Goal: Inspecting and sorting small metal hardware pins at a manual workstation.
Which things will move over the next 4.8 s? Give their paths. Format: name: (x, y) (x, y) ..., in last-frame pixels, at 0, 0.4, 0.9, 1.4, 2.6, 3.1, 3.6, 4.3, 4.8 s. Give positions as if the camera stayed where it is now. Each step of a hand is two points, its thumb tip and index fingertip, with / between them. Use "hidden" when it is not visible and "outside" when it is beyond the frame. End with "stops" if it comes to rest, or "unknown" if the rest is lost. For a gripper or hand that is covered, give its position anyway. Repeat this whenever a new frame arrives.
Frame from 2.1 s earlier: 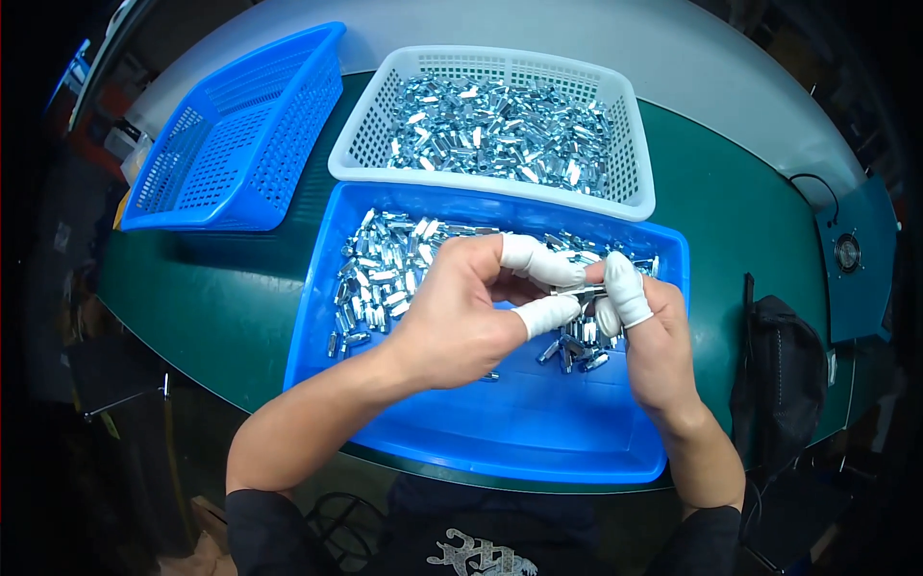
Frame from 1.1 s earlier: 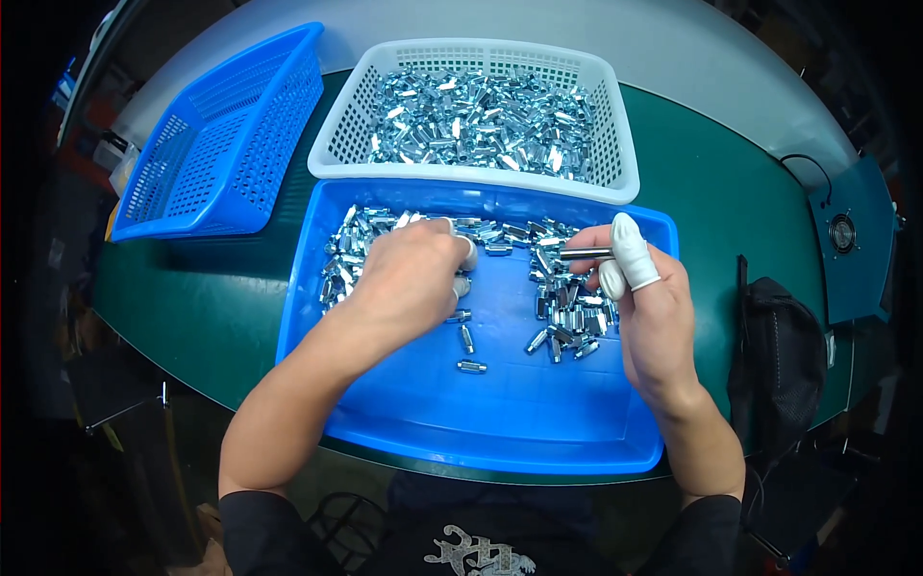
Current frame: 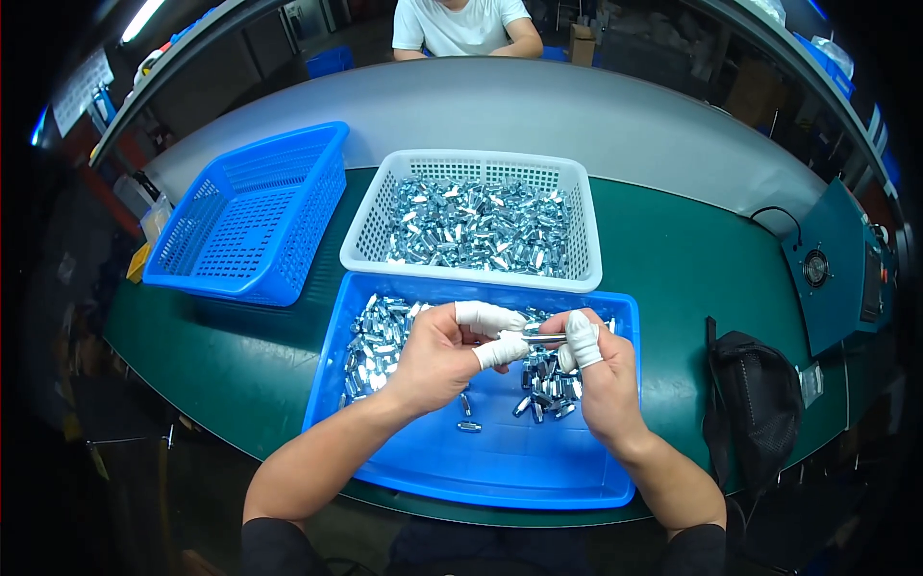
steel gauge rod: (551, 338) (550, 344) (556, 339) (553, 340) (547, 355) (558, 342) (569, 329) (552, 338) (545, 341)
small silver hex pin: (513, 336) (513, 346) (521, 341) (520, 345) (538, 355) (545, 358) hidden hidden hidden
left hand: (521, 345)/(520, 329) (526, 360)/(522, 339) (536, 357)/(529, 336) (530, 354)/(524, 339) (526, 371)/(539, 348) (545, 374)/(547, 348) (451, 262)/(445, 234) (504, 355)/(499, 340) (521, 356)/(525, 333)
right hand: (576, 319)/(545, 338) (574, 322)/(542, 342) (574, 320)/(539, 327) (571, 318)/(536, 335) (545, 337)/(523, 366) (564, 329)/(530, 340) (588, 305)/(554, 335) (575, 313)/(540, 342) (571, 321)/(544, 342)

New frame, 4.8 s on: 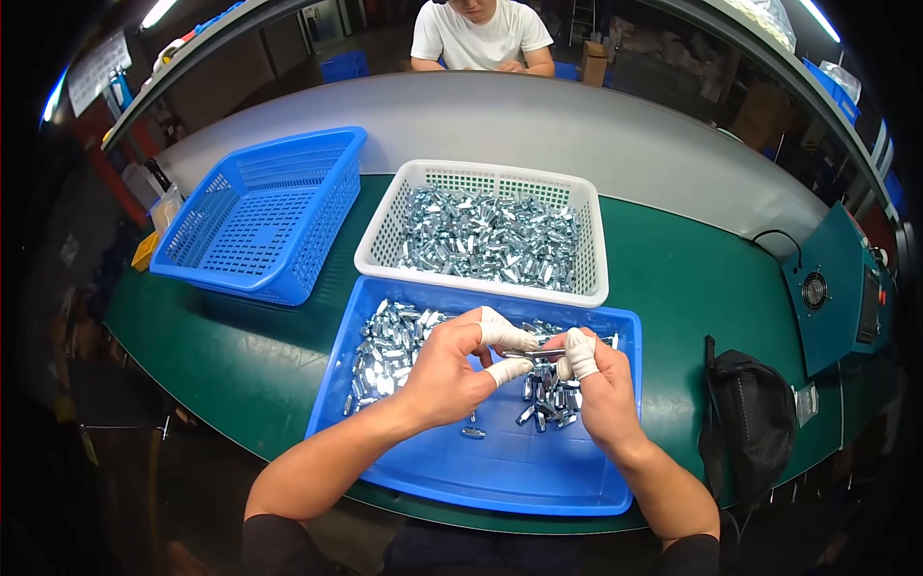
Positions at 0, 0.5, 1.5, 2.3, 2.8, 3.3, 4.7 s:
steel gauge rod: (551, 353) (549, 358) hidden (570, 343) (571, 338) (561, 349) (576, 342)
small silver hex pin: (516, 353) (522, 361) (546, 369) hidden hidden hidden hidden
small silver hex pin: hidden hidden hidden hidden hidden (529, 350) (460, 264)
left hand: (528, 365)/(533, 344) (527, 370)/(529, 350) (546, 376)/(548, 355) (460, 350)/(467, 341) (534, 366)/(530, 351) (527, 357)/(531, 339) (479, 276)/(471, 257)
right hand: (577, 334)/(549, 354) (566, 344)/(543, 376) (566, 346)/(531, 364) (593, 319)/(567, 360) (598, 319)/(567, 353) (581, 329)/(553, 359) (595, 318)/(573, 360)

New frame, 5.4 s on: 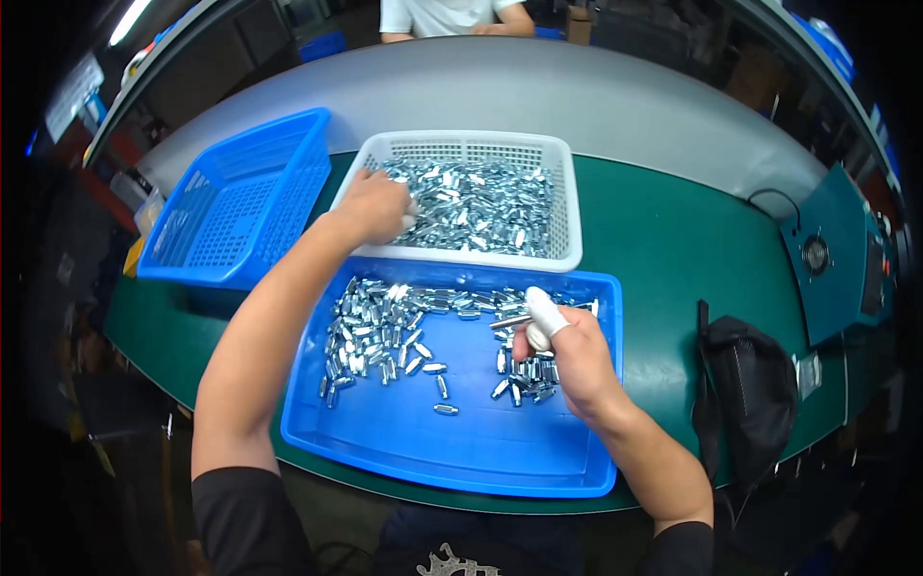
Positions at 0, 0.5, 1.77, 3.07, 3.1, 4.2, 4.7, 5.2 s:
steel gauge rod: (515, 321) (506, 324) (507, 330) (568, 275) (567, 273) (553, 285) (534, 304) (534, 327)
small silver hex pin: hidden hidden hidden hidden hidden (502, 289) (503, 309) (506, 328)
left hand: (411, 223)/(406, 213) (482, 224)/(451, 214) (401, 396)/(371, 375) (504, 340)/(518, 313) (509, 344)/(522, 319) (491, 294)/(494, 278) (490, 324)/(500, 299) (509, 349)/(511, 295)
right hand: (537, 294)/(519, 344) (523, 305)/(511, 350) (532, 297)/(518, 350) (600, 261)/(574, 301) (601, 261)/(575, 300) (587, 269)/(558, 309) (561, 287)/(541, 335) (548, 302)/(523, 346)

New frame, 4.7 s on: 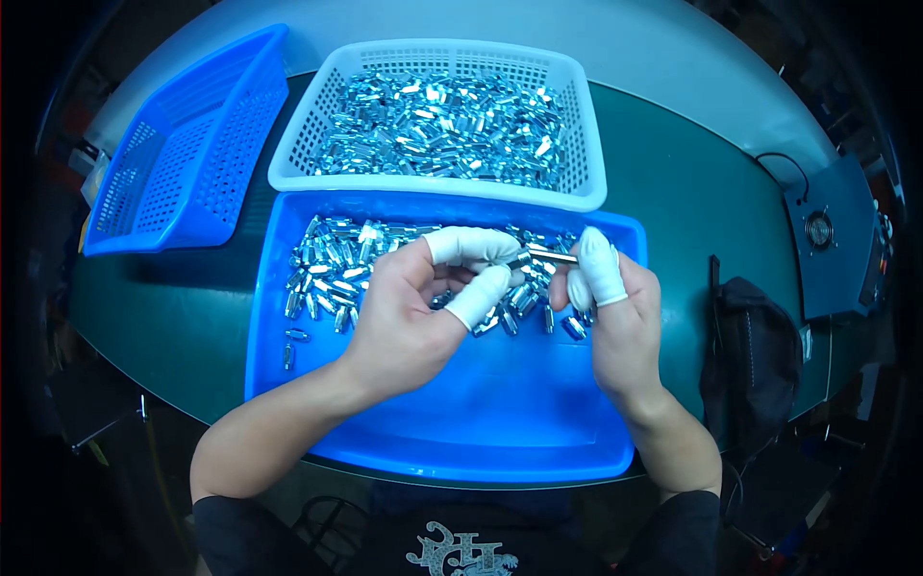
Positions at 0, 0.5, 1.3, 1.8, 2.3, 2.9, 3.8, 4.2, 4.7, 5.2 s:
steel gauge rod: (557, 256) (554, 285) (565, 265) (571, 254) (565, 254) (549, 275) (546, 296) (549, 287) (563, 260) (562, 264)
small silver hex pin: (515, 259) (522, 287) (530, 291) hidden hidden hidden hidden hidden hidden hidden
small silver hex pin: hidden hidden hidden hidden hidden (503, 276) (521, 301) (527, 288) hidden hidden
left hand: (499, 279)/(510, 245) (524, 315)/(530, 245) (519, 312)/(521, 283) (444, 209)/(443, 162) (484, 318)/(483, 299) (501, 292)/(507, 265) (522, 324)/(532, 290) (509, 296)/(504, 304) (394, 176)/(383, 121) (424, 264)/(432, 233)
right hand: (595, 237)/(562, 296) (575, 255)/(538, 307) (550, 263)/(511, 303) (605, 229)/(572, 282) (600, 228)/(564, 284) (581, 245)/(549, 298) (558, 269)/(525, 321) (577, 258)/(544, 308) (601, 237)/(568, 299) (601, 242)/(560, 280)

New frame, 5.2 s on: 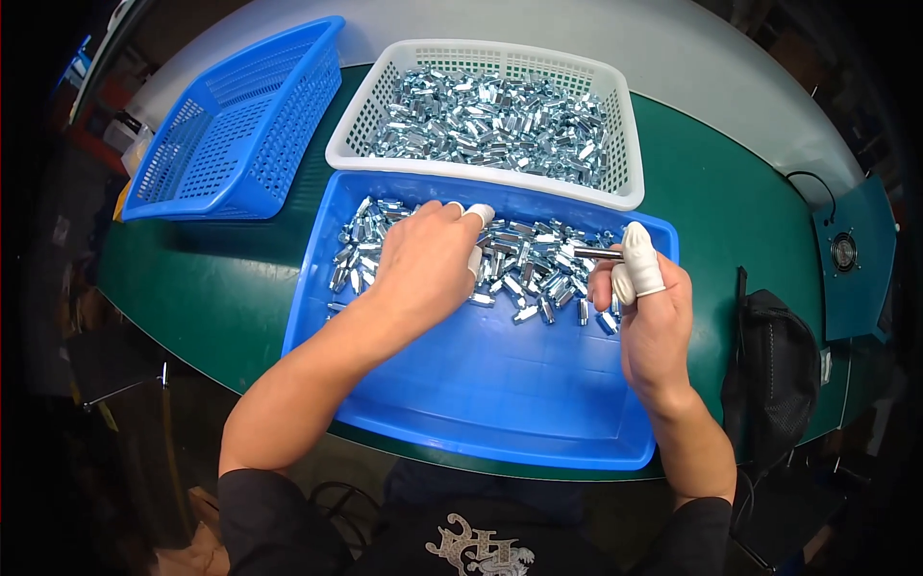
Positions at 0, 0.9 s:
steel gauge rod: (600, 253) (580, 275)
left hand: (468, 250)/(478, 221) (546, 294)/(549, 270)
right hand: (637, 235)/(598, 269) (610, 251)/(582, 307)

